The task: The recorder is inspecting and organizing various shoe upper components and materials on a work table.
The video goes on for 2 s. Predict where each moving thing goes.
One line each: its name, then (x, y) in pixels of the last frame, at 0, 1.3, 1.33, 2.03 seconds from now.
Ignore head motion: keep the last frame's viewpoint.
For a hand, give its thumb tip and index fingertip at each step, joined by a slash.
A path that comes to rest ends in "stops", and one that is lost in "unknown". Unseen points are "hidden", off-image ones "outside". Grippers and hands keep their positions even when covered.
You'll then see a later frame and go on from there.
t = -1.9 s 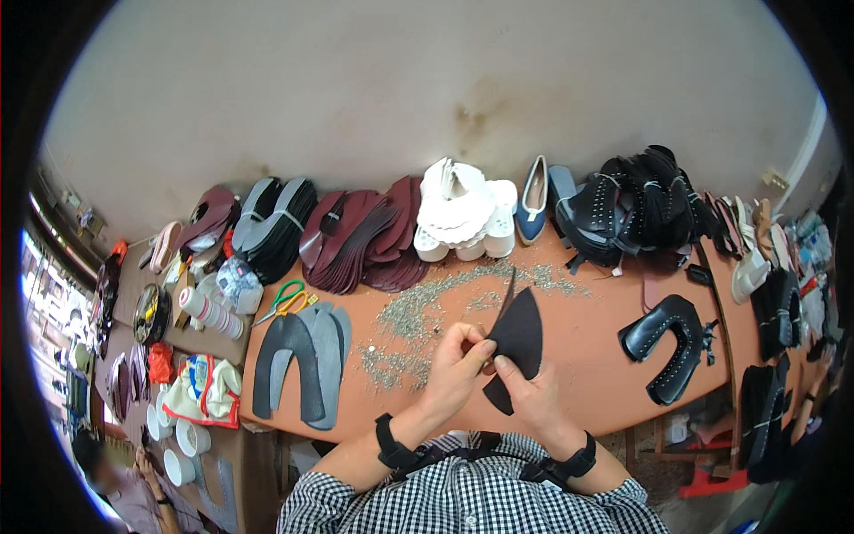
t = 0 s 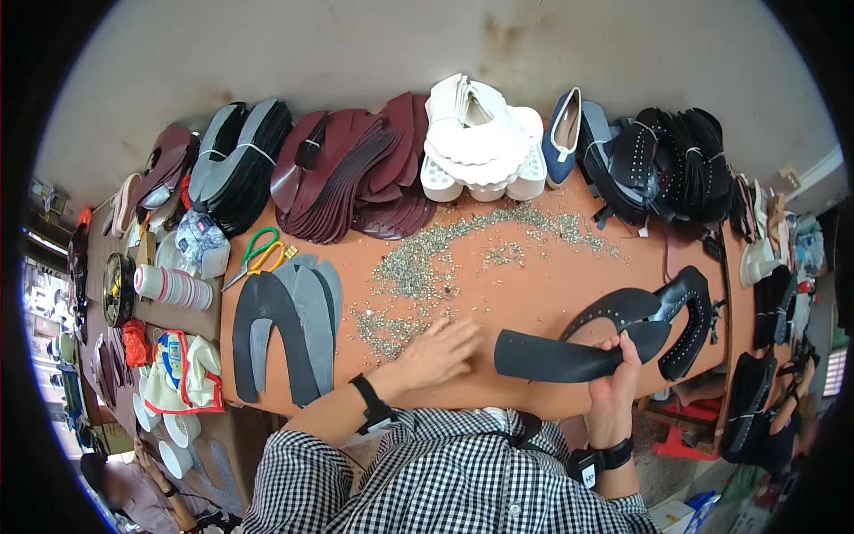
black perforated leather shoe upper: (611, 352) (592, 353) (592, 352) (578, 345)
left hand: (465, 350)/(472, 326) (442, 324)/(441, 319) stops
right hand: (623, 333)/(621, 335) (603, 330)/(599, 330) (602, 330)/(597, 330) (592, 332)/(583, 323)

